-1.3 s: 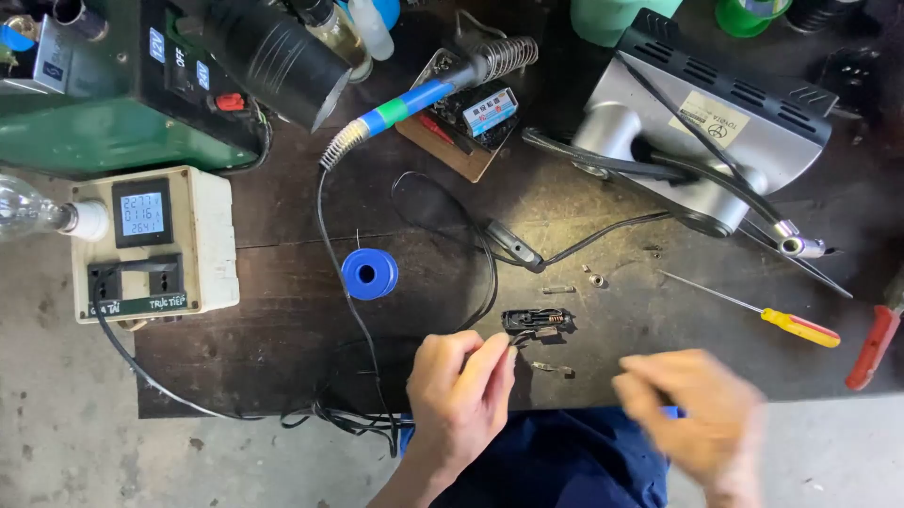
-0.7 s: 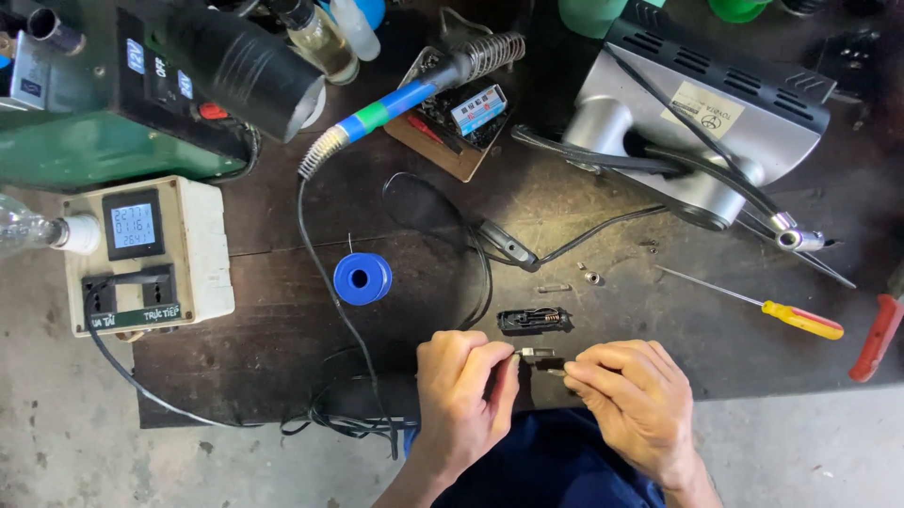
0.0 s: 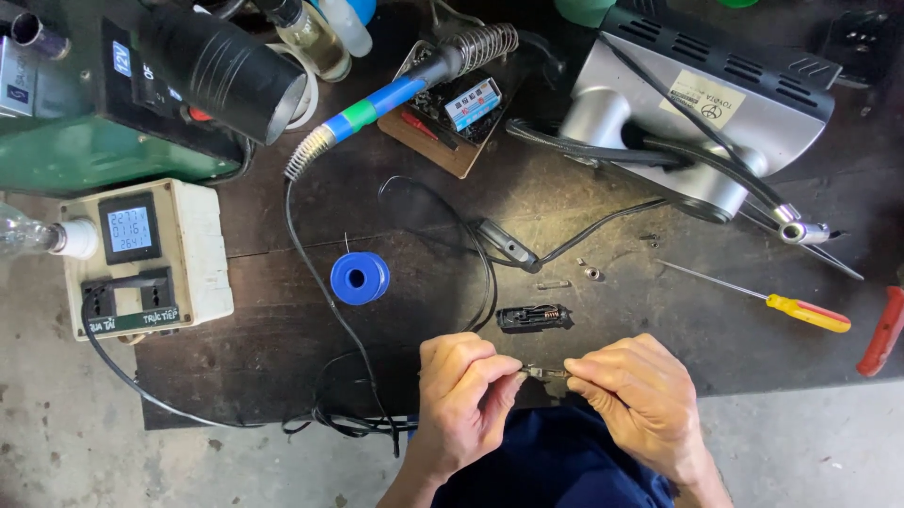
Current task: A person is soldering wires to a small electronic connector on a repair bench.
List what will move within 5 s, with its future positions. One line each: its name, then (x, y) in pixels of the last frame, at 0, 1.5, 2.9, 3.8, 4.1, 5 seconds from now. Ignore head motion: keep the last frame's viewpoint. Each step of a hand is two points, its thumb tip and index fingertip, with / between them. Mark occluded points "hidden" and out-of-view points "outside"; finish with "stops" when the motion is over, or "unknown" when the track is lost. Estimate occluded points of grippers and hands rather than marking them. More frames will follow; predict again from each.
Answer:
black cable with metal contact tip: (531, 371) (531, 360) (510, 321) (507, 320) (507, 321) (522, 335)
left hand: (518, 371)/(515, 369) (514, 363)/(517, 363) (491, 339)/(494, 330) (491, 336)/(493, 327) (490, 338)/(493, 331) (488, 349)/(503, 345)

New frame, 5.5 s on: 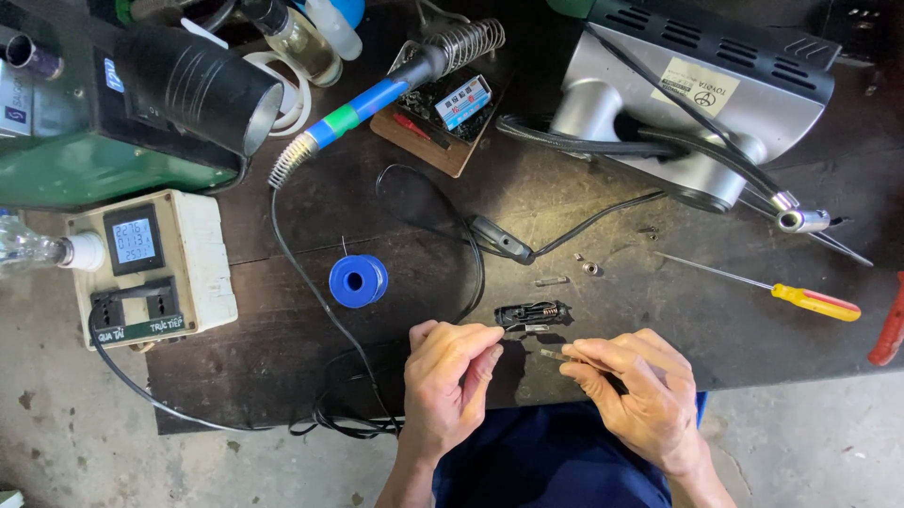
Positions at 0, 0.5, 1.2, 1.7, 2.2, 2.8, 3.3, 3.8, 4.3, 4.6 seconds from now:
black cable with metal contact tip: (521, 329) (512, 326) (508, 324) (508, 323) (508, 323) (505, 322) (497, 315) (498, 328) (500, 335) (497, 337)
left hand: (492, 347)/(502, 341) (490, 346)/(493, 336) (491, 346)/(494, 336) (493, 346)/(494, 335) (493, 343)/(494, 332) (490, 343)/(491, 337) (483, 339)/(481, 325) (487, 346)/(486, 327) (485, 340)/(489, 334) (481, 339)/(486, 340)
right hand: (563, 367)/(582, 348) (572, 360)/(577, 354) (575, 353)/(572, 347) (571, 352)/(573, 350) (570, 353)/(571, 349) (570, 352)/(570, 346) (566, 347)/(566, 347) (566, 323)/(570, 293) (545, 319)/(545, 315) (543, 318)/(542, 316)

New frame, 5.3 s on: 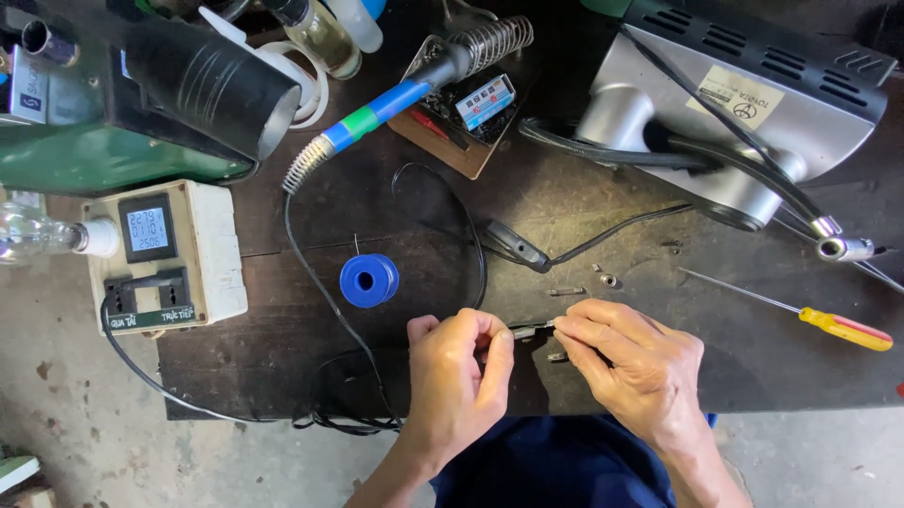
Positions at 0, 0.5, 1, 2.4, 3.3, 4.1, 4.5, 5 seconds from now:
black plastic plug housing half: (534, 329) (544, 320) (548, 319) (550, 311) (563, 316) (539, 308) stops
black cable with metal contact tip: (521, 333) (535, 321) (538, 323) (539, 307) (544, 303) (510, 310) (503, 317) (503, 329)
left hand: (503, 333)/(504, 349) (519, 318)/(513, 313) (523, 327)/(525, 321) (524, 303)/(524, 313) (529, 294)/(533, 303) (503, 315)/(505, 302) (483, 320)/(493, 322) (490, 329)/(493, 331)
right hand: (560, 323)/(560, 325) (572, 319)/(569, 325) (573, 319)/(573, 324) (572, 318)/(574, 315) (581, 312)/(574, 305) (569, 310)/(567, 297) stops

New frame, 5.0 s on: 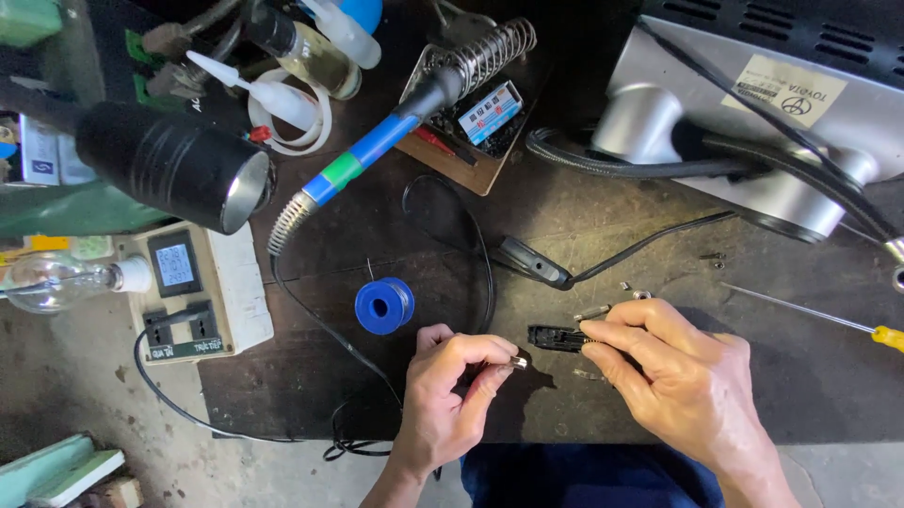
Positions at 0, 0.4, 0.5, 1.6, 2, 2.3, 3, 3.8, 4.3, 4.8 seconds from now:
black plastic plug housing half: (561, 339) (558, 342) (557, 342) (577, 339) (583, 337) (584, 338) (586, 337) (568, 340) (555, 343) (548, 340)
black cable with metal contact tip: (518, 363) (523, 349) (532, 345) (567, 331) (574, 332) (574, 333) (576, 332) (549, 333) (532, 336) (523, 335)
left hand: (505, 363)/(507, 366) (509, 358)/(511, 348) (520, 349)/(524, 348) (553, 332)/(558, 330) (559, 334)/(565, 334) (560, 335)/(562, 331) (559, 329)/(566, 334) (535, 337)/(537, 338) (519, 342)/(524, 340) (511, 343)/(514, 337)
right hand: (590, 338)/(590, 327) (588, 342)/(585, 328) (588, 340)/(585, 329) (596, 336)/(592, 327) (600, 335)/(597, 329) (601, 335)/(598, 327) (602, 333)/(599, 329) (596, 334)/(584, 327) (592, 333)/(571, 324) (578, 331)/(563, 318)

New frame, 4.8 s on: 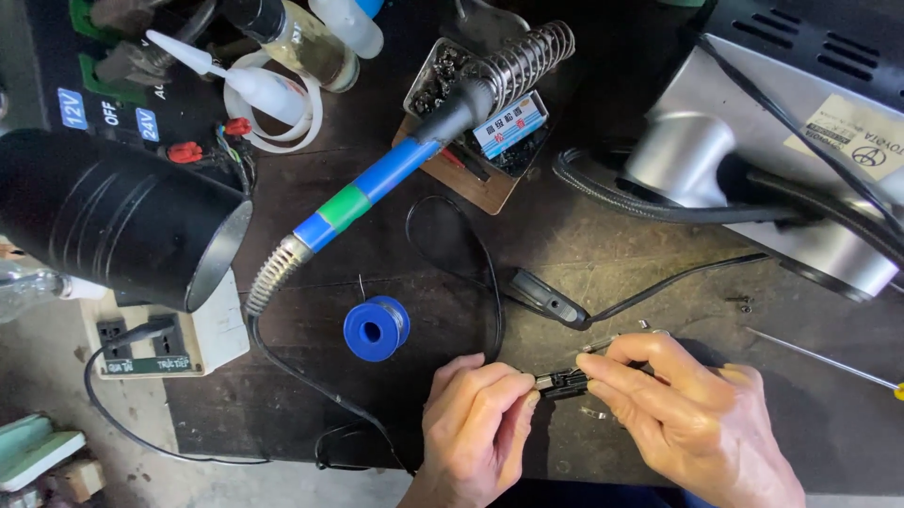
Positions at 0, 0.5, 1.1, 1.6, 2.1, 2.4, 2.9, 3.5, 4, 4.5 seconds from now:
black plastic plug housing half: (566, 384) (567, 381) (570, 383) (570, 382) (591, 380) (575, 382) (558, 378) (575, 375) (588, 372) (591, 375)
black cable with metal contact tip: (542, 382) (538, 376) (547, 377) (554, 381) (582, 372) (525, 380) (516, 372) (567, 366) (590, 362) (571, 379)
left hand: (529, 392)/(531, 384) (522, 384)/(527, 378) (528, 386)/(535, 376) (529, 381)/(541, 378) (568, 379)/(571, 373) (510, 387)/(515, 382) (494, 375)/(504, 370) (550, 371)/(553, 365) (573, 366)/(579, 363) (550, 371)/(564, 385)
right hand: (599, 376)/(585, 361) (595, 368)/(592, 359) (599, 371)/(594, 367) (598, 380)/(594, 372) (617, 378)/(612, 372) (611, 386)/(604, 367) (592, 370)/(588, 361) (607, 370)/(596, 363) (613, 370)/(604, 362) (616, 372)/(611, 364)

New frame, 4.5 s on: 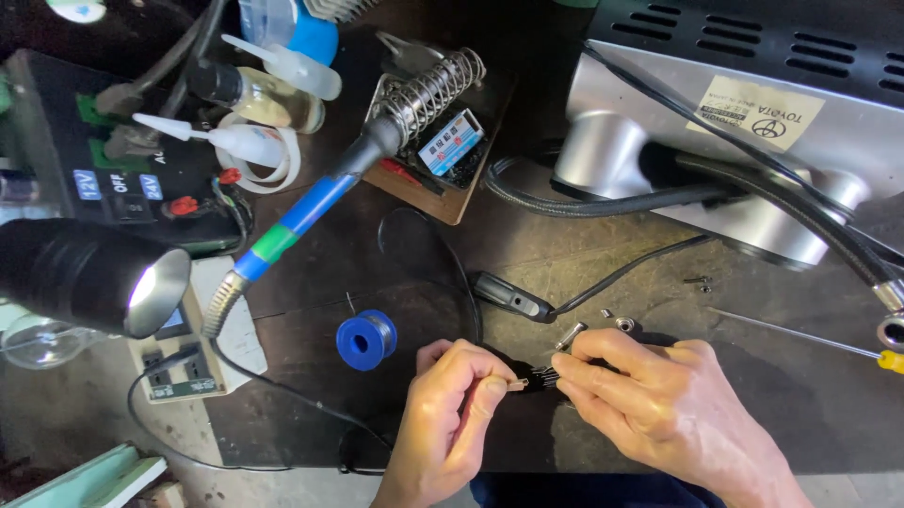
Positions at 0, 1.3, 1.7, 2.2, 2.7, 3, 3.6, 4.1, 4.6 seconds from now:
black plastic plug housing half: (544, 378) (523, 390) (522, 387) (527, 386) (528, 387) (532, 384) (535, 384) stops
black cable with metal contact tip: (517, 384) (480, 365) (478, 364) (489, 382) (489, 385) (511, 386) (514, 385) (498, 381) (519, 376)
left hand: (496, 378)/(512, 390) (471, 392)/(472, 382) (475, 381)/(470, 367) (476, 391)/(476, 396) (477, 393)/(483, 391) (501, 395)/(500, 394) (505, 389)/(504, 393) (480, 386)/(484, 388) (504, 380)/(510, 379)
right hand: (569, 373)/(561, 366) (553, 383)/(548, 370) (552, 382)/(545, 367) (555, 382)/(548, 366) (558, 381)/(548, 366) (560, 379)/(550, 367) stops

